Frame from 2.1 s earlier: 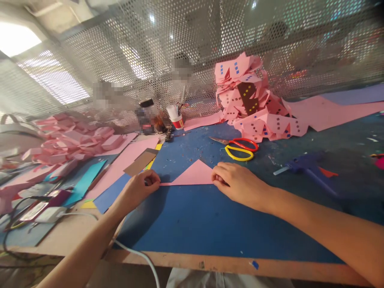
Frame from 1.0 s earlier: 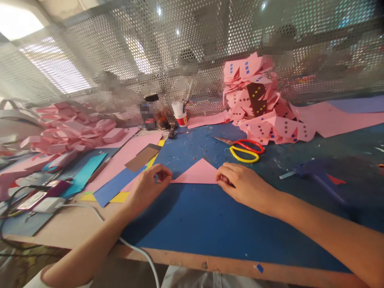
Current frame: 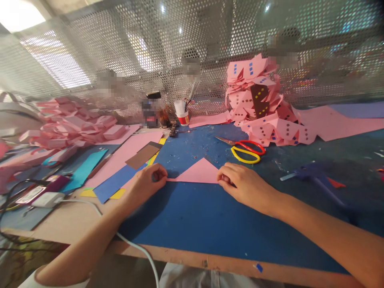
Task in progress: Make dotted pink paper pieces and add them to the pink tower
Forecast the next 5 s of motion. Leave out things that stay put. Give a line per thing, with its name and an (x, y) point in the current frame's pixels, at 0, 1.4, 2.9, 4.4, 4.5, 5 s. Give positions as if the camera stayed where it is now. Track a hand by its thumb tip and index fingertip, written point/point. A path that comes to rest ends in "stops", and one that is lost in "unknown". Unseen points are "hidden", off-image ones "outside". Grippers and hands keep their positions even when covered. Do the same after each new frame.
pink paper piece: (200, 173) (199, 157) (200, 176) (198, 192) (199, 193) (204, 191)
left hand: (165, 178)/(166, 178) (201, 169)/(204, 172) (202, 166)/(204, 171) (207, 176)/(208, 180) (207, 177)/(209, 181) (208, 181)/(210, 179)
right hand: (223, 180)/(221, 183) (218, 172)/(221, 176) (218, 179)/(216, 177) (210, 188)/(210, 179) (210, 189)/(208, 176) (209, 191)/(211, 175)

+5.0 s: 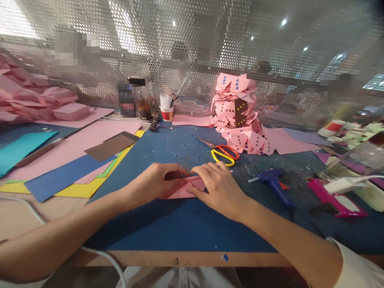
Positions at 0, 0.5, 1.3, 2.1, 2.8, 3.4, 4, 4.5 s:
pink paper piece: (183, 189) (184, 194) (191, 190) (190, 186) (187, 184) stops
left hand: (188, 179)/(190, 178) (182, 177)/(187, 177) (189, 201)/(187, 200) (184, 197)/(185, 199) (188, 208)/(188, 197) (188, 212)/(189, 195) (189, 213)/(191, 191) (188, 215)/(191, 192)
right hand: (188, 189)/(192, 174) (195, 177)/(197, 180) (199, 175)/(202, 181) (200, 176)/(202, 180) (200, 176)/(201, 181) (200, 175)/(201, 181) (199, 176)/(201, 180) (192, 187)/(192, 181)

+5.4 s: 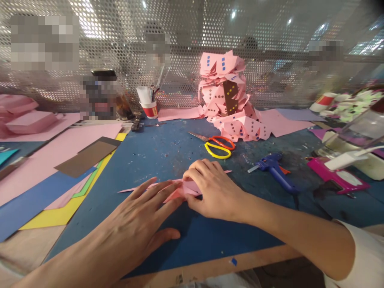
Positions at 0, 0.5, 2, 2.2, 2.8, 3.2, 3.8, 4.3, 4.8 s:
left hand: (179, 230)/(186, 196) (179, 233)/(186, 197) (160, 227)/(180, 203) (158, 223)/(177, 205) (150, 221)/(169, 202) (153, 221)/(171, 203) (166, 226)/(186, 198) (160, 221)/(177, 206) (156, 219)/(169, 208)
right hand: (189, 194)/(188, 183) (189, 195)/(188, 182) (200, 194)/(187, 182) (201, 194)/(187, 182) (201, 194)/(187, 182) (189, 195)/(188, 182) (187, 197)/(187, 181) (200, 194)/(188, 184) (204, 194)/(186, 184)

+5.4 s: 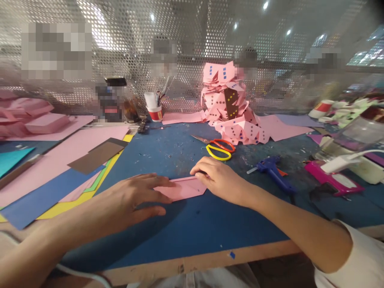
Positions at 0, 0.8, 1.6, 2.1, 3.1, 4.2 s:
pink paper piece: (182, 189) (180, 189) (173, 171) (167, 165) (165, 161) (136, 136)
red and yellow scissors: (216, 146) (216, 146) (216, 146) (213, 147) (215, 149) (206, 171)
left hand: (160, 212)/(171, 204) (168, 188)/(175, 177) (158, 171)/(160, 175) (154, 166)/(155, 167) (152, 165)/(156, 166) (127, 142)/(129, 145)
right hand: (199, 172)/(193, 177) (192, 176)/(196, 179) (218, 143)/(213, 141) (218, 151)/(218, 147) (224, 154)/(223, 145) (197, 178)/(203, 180)

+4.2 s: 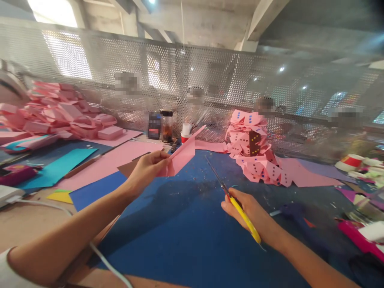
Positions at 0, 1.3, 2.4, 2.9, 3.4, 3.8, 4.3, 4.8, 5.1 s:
pink paper piece: (180, 157) (193, 170) stops
red and yellow scissors: (233, 200) (224, 208) stops
left hand: (174, 160)/(172, 163) (184, 171)/(184, 172) (185, 172)/(185, 175) stops
right hand: (223, 205)/(229, 209) (222, 212)/(230, 218) stops

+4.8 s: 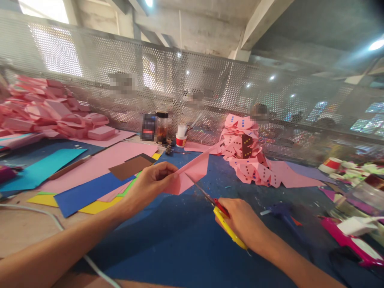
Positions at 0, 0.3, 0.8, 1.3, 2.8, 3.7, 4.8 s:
pink paper piece: (189, 173) (189, 173) (188, 173) (185, 171) (196, 205) (198, 214) (193, 218)
red and yellow scissors: (219, 209) (219, 209) (218, 207) (219, 207) (237, 189) stops
left hand: (179, 175)/(180, 177) (179, 175)/(180, 177) (179, 174)/(180, 176) (176, 172)/(177, 174) (191, 200)/(188, 202) (190, 204)/(193, 203) (189, 206)/(192, 211)
right hand: (218, 212)/(224, 220) (218, 212)/(224, 220) (218, 211)/(225, 218) (219, 210)/(227, 217) (224, 196)/(219, 187) (217, 202)/(215, 201) (205, 224)/(208, 225)

